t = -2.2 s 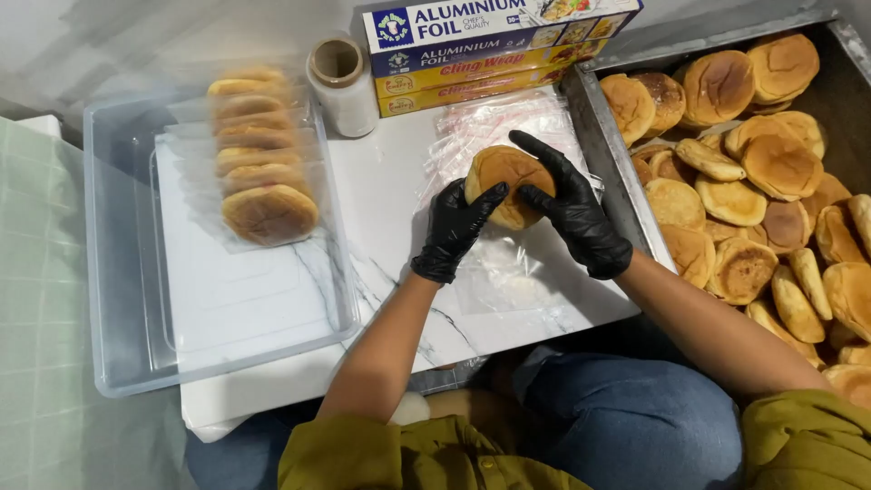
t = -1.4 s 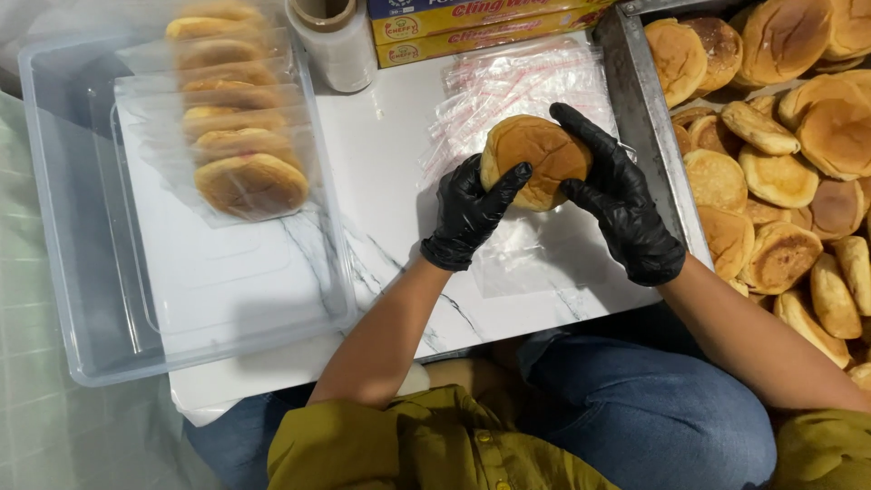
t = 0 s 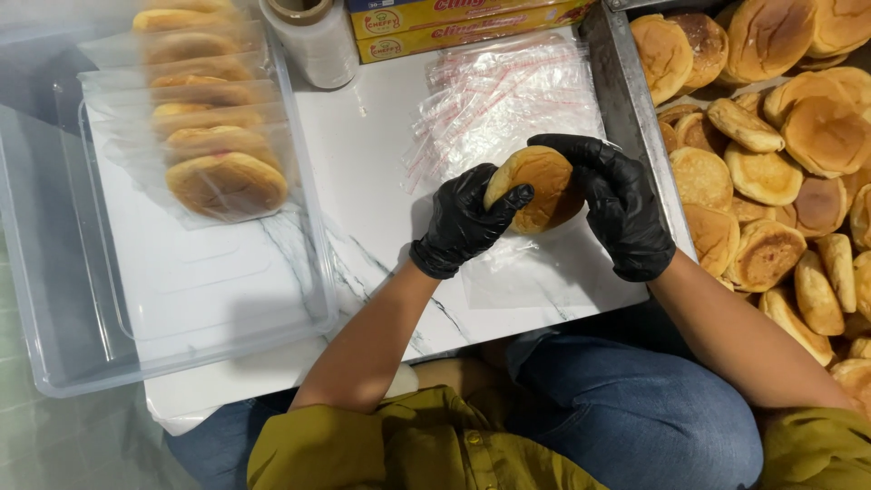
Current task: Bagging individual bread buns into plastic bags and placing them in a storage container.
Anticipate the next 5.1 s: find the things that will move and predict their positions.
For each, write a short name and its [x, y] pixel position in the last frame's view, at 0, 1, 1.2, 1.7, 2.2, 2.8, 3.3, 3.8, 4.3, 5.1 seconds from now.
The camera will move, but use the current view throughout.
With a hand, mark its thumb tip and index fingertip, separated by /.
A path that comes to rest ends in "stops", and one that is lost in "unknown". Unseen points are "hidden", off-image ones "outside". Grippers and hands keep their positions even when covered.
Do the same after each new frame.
round golden bread bun: [536, 189] [536, 189] [535, 192] [538, 197] [541, 206] [538, 200] [538, 194] [526, 179] [519, 170] [595, 98]
left hand: [533, 185]/[505, 190] [533, 187]/[508, 189] [532, 185]/[509, 187] [536, 198]/[512, 194] [538, 208]/[520, 195] [535, 204]/[519, 189] [531, 199]/[511, 181] [524, 175]/[499, 177] [512, 163]/[494, 164] [509, 180]/[502, 132]
right hand: [560, 163]/[547, 133] [565, 159]/[552, 139] [571, 147]/[551, 130] [538, 204]/[546, 138] [536, 181]/[532, 156] [544, 156]/[537, 144] [582, 143]/[557, 124] [578, 139]/[552, 117] [530, 193]/[539, 127] [606, 116]/[624, 82]

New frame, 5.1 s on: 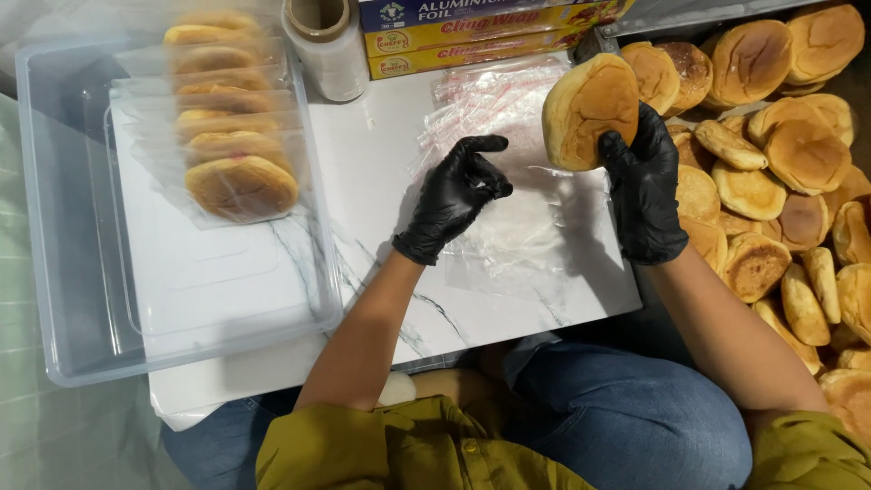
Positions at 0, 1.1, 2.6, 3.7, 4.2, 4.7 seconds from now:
round golden bread bun: [591, 113] [552, 151] [533, 201] [530, 195] [534, 194] [536, 210]
clear plastic zip bag: [524, 218] [525, 217] [527, 209] stops
left hand: [511, 189]/[504, 143] [516, 181]/[513, 189] [514, 167]/[497, 146] [517, 188]/[502, 155] [518, 206]/[512, 161] [526, 218]/[523, 173]
right hand: [601, 129]/[617, 99] [597, 140]/[580, 109] [535, 183]/[533, 149] [539, 197]/[552, 152] [551, 178]/[559, 154] [560, 157]/[568, 148]

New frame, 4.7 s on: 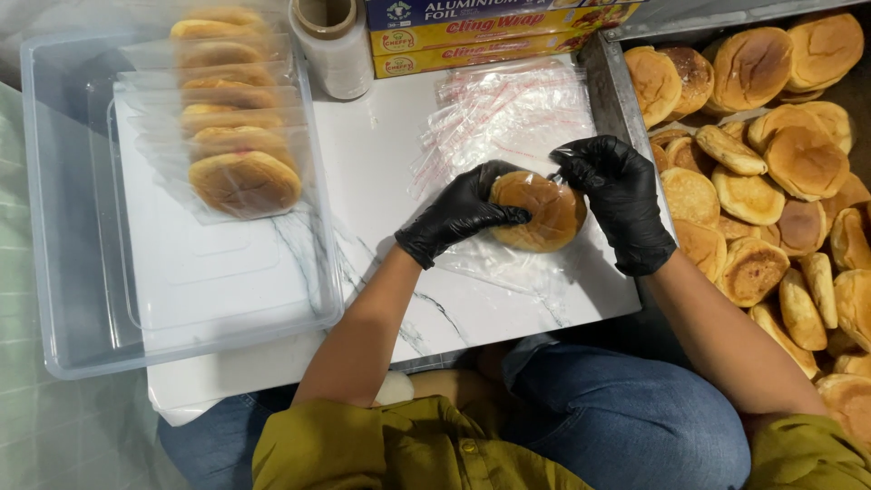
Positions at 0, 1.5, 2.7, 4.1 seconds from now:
round golden bread bun: [538, 211] [530, 197] [523, 226] [501, 212]
clear plastic zip bag: [532, 207] [530, 178] [526, 210] [516, 192]
left hand: [527, 219]/[524, 174] [517, 186]/[510, 145] [524, 212]/[525, 166] [511, 184]/[506, 133]
right hand: [562, 159]/[569, 150] [586, 145]/[593, 147] [540, 202]/[548, 176] [592, 143]/[614, 106]

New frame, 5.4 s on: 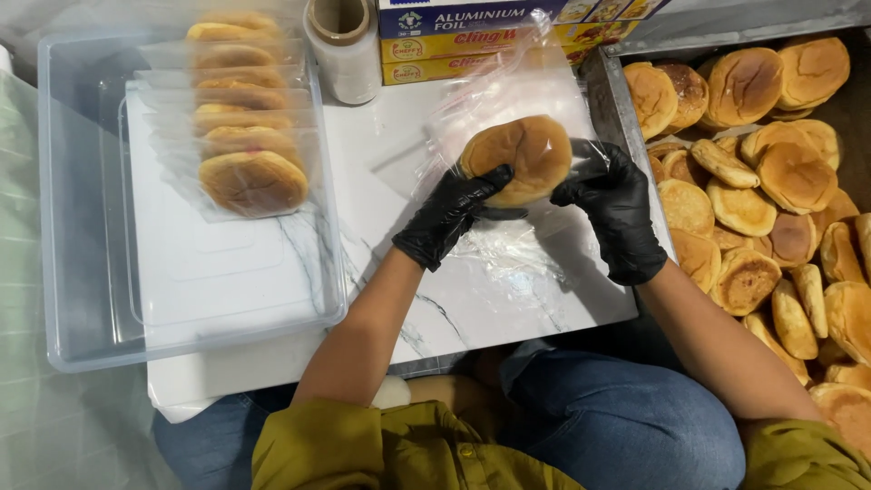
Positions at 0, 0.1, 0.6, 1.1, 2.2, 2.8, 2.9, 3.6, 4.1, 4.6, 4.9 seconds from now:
round golden bread bun: [516, 161] [518, 158] [515, 148] [529, 149] [528, 144] [542, 197] [536, 195] [513, 205] [519, 196] [529, 189] [530, 176]
clear plastic zip bag: [506, 136] [498, 125] [508, 119] [520, 121] [510, 123] [528, 174] [528, 171] [523, 185] [523, 173] [535, 166] [542, 165]
left hand: [502, 177]/[510, 155] [506, 172]/[517, 155] [469, 137]/[483, 126] [511, 163]/[504, 133] [497, 174]/[499, 139] [508, 184]/[517, 158] [507, 180]/[508, 151] [502, 146]/[511, 130] [462, 154]/[468, 146] [501, 159]/[500, 151] [508, 162]/[504, 150]
right hand: [551, 187]/[578, 145] [558, 178]/[584, 150] [548, 189]/[559, 171] [569, 176]/[579, 167] [563, 170]/[575, 135] [591, 156]/[586, 155] [583, 150]/[585, 148] [594, 151]/[592, 160] [601, 144]/[594, 153] [607, 142]/[602, 145] [622, 128]/[623, 133]

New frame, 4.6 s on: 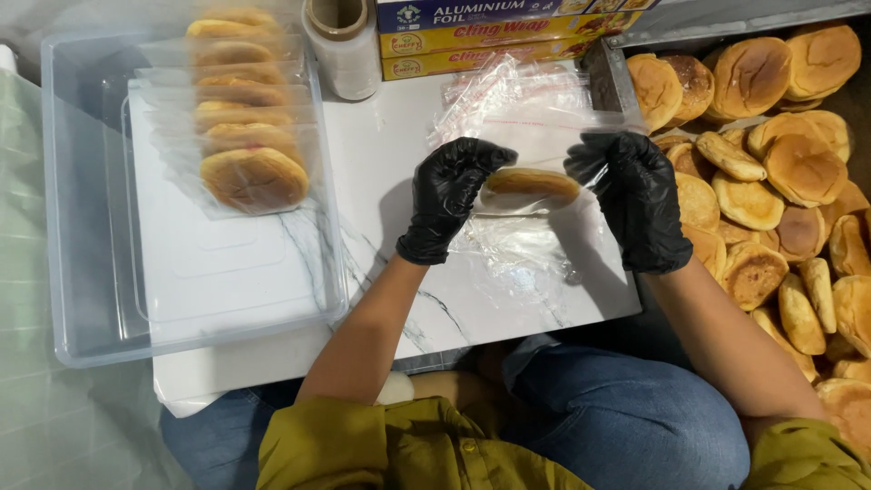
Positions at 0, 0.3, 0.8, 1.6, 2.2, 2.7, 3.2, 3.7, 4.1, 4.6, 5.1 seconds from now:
round golden bread bun: [528, 189] [528, 176] [538, 162] [537, 174] [530, 173] [522, 174] [528, 188] [512, 203] [514, 205] [524, 209] [525, 208]
clear plastic zip bag: [533, 166] [540, 165] [544, 160] [549, 166] [538, 161] [531, 166] [533, 183] [516, 192] [518, 194] [525, 198] [526, 196]
left hand: [499, 160]/[498, 152] [505, 164]/[501, 151] [496, 151]/[498, 141] [495, 147]/[481, 107] [511, 148]/[498, 128] [491, 150]/[489, 133] [488, 149]/[493, 149] [457, 143]/[463, 142] [455, 142]/[465, 144] [468, 158]/[475, 147] [519, 194]/[487, 148]
right hand: [606, 140]/[601, 143] [621, 126]/[622, 131] [617, 140]/[604, 141] [621, 135]/[642, 96] [601, 162]/[602, 133] [579, 156]/[591, 134] [602, 148]/[601, 146] [586, 146]/[587, 152] stops

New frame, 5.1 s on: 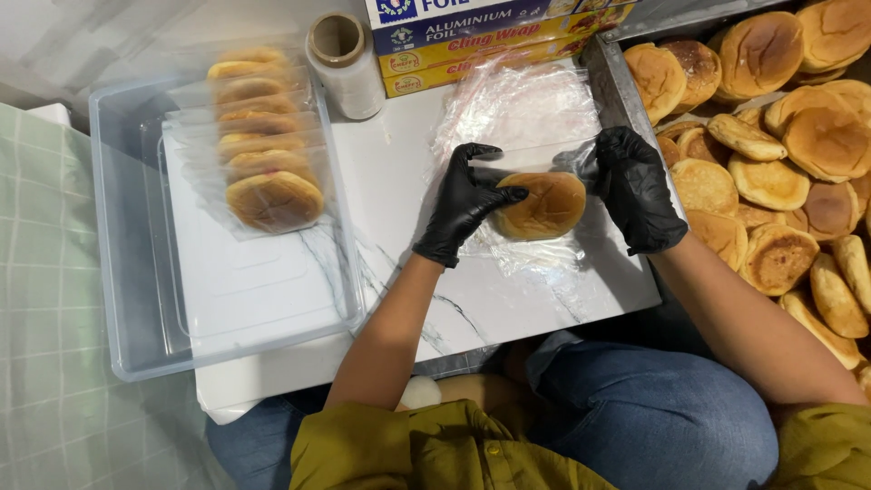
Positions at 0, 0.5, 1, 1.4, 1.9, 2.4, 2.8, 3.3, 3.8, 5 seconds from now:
round golden bread bun: [539, 206] [536, 201] [528, 195] [467, 214] [278, 234] [290, 209] [286, 202] [290, 208] [289, 203] [286, 221]
clear plastic zip bag: [539, 193] [538, 189] [534, 184] [464, 199] [278, 222] [287, 199] [283, 193] [288, 200] [287, 197] [286, 214]
left hand: [530, 192]/[496, 150] [521, 188]/[493, 152] [522, 187]/[501, 156] [446, 214]/[410, 180] [247, 239]/[214, 221] [265, 208]/[236, 201] [268, 197]/[227, 189] [291, 246]/[279, 235] [299, 232]/[287, 228] [518, 161]/[509, 119]
right hand: [600, 134]/[597, 143] [607, 127]/[605, 135] [633, 114]/[628, 131] [643, 119]/[638, 134] [626, 125]/[622, 138] [616, 127]/[607, 141] [617, 126]/[608, 140] [615, 127]/[608, 146] [612, 131]/[607, 150] [614, 131]/[607, 131]

